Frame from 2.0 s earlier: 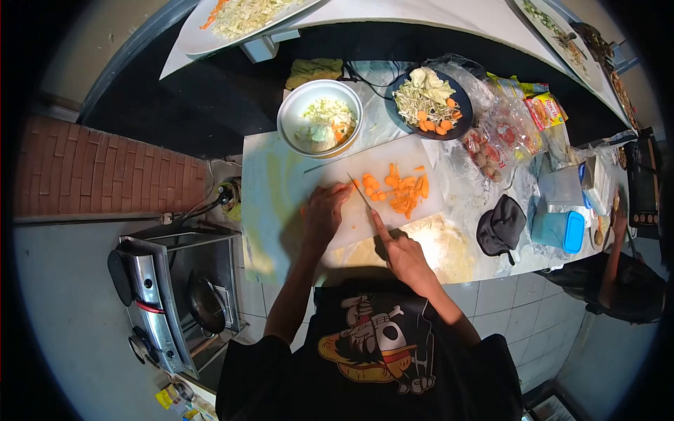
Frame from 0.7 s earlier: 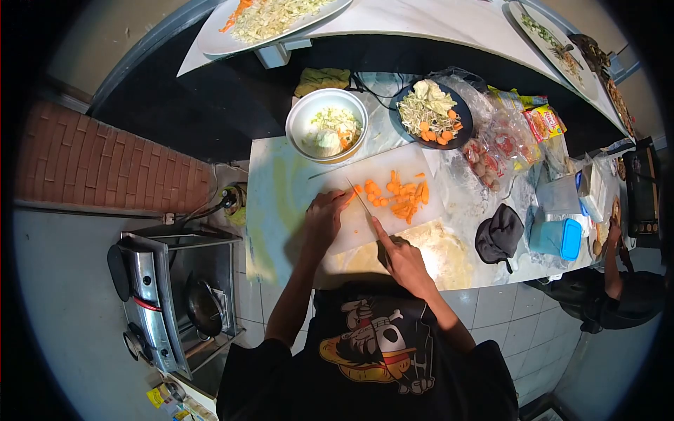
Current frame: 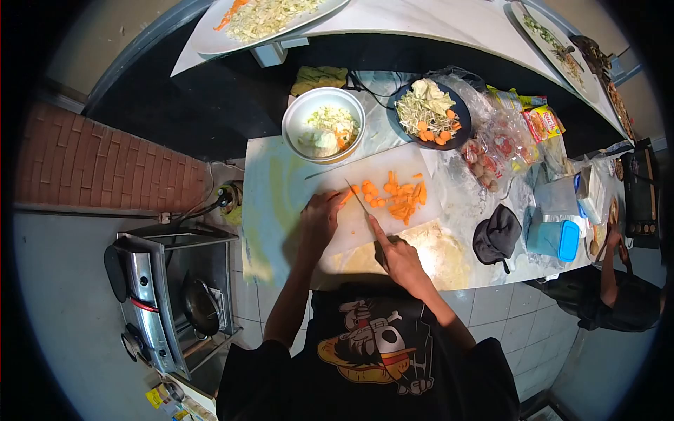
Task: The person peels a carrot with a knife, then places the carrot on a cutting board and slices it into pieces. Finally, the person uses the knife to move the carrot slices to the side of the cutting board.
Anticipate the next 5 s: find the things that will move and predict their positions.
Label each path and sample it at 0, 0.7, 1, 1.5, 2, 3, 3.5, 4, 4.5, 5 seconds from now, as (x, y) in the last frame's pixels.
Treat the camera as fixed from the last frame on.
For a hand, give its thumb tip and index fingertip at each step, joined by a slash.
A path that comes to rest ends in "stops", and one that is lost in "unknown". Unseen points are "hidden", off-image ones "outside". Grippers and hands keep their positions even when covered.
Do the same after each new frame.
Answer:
right hand: (388, 256)/(376, 214) (389, 256)/(375, 219) (389, 256)/(376, 217) (393, 255)/(376, 213) (390, 248)/(374, 210) (392, 238)/(372, 205) (384, 249)/(373, 211) (381, 250)/(370, 213) (384, 248)/(372, 212) (389, 246)/(370, 209)

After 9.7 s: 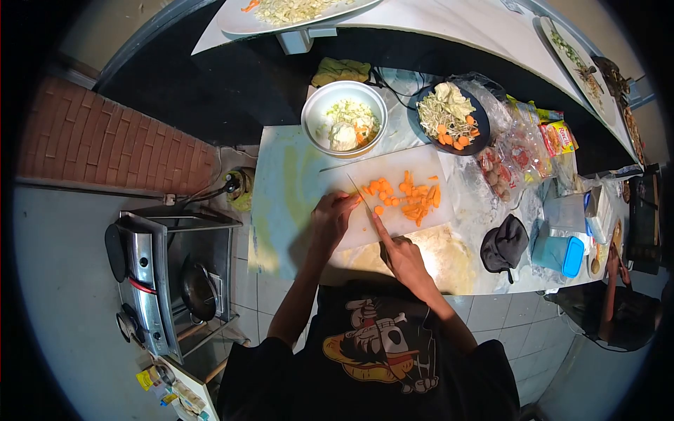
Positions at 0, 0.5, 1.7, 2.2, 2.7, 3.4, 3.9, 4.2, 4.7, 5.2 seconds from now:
kitchen knife: (368, 207) (367, 207) (368, 208) (366, 209) (366, 207) (366, 206) (398, 203) (410, 203) (408, 200) (402, 202)
peeled carrot: (341, 205) (341, 205) (341, 209) (342, 209) (344, 206) (341, 207) (337, 206) (332, 195) stops
round carrot slice: (378, 210) (378, 210) (378, 210) (378, 210) (378, 210) (378, 210) (378, 210) (381, 210) (364, 181) (362, 165)
left hand: (354, 201)/(357, 192) (354, 202)/(355, 194) (354, 203)/(352, 193) (353, 204)/(353, 193) (352, 204)/(352, 193) (351, 203)/(347, 193) (364, 208)/(361, 192) (382, 216)/(381, 203) (366, 187)/(362, 173) (356, 182)/(350, 165)
right hand: (389, 248)/(380, 212) (390, 247)/(378, 209) (387, 251)/(379, 213) (388, 250)/(378, 214) (388, 249)/(378, 211) (388, 248)/(378, 209) (407, 238)/(410, 203) (414, 234)/(420, 201) (413, 234)/(419, 200) (408, 234)/(412, 201)

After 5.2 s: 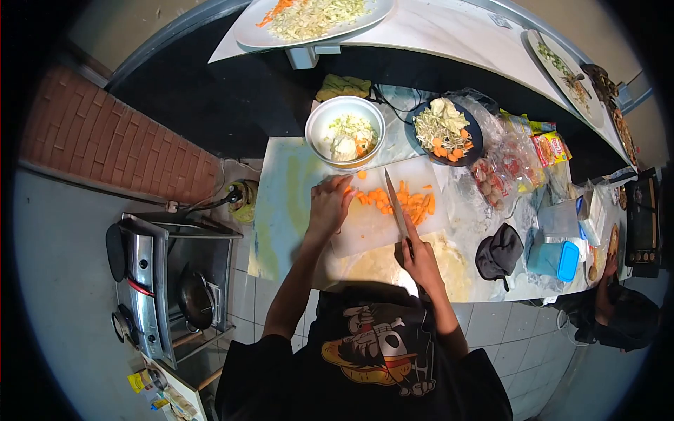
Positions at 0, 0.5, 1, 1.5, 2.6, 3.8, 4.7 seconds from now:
kitchen knife: (398, 210) (400, 211) (378, 219) (334, 233) (272, 306) (359, 225) (372, 219)
peeled carrot: (331, 194) (331, 194) (327, 200) (268, 256) (235, 362) (307, 250) (335, 211)
left hand: (355, 191)/(349, 175) (370, 187)/(366, 176) (344, 203)/(340, 188) (291, 231)/(298, 224) (262, 320)/(275, 313) (332, 234)/(329, 225) (343, 213)/(349, 198)
right hand: (404, 241)/(408, 209) (405, 240)/(409, 209) (391, 254)/(390, 218) (352, 262)/(347, 243) (297, 325)/(291, 316) (374, 253)/(372, 239) (383, 249)/(388, 238)

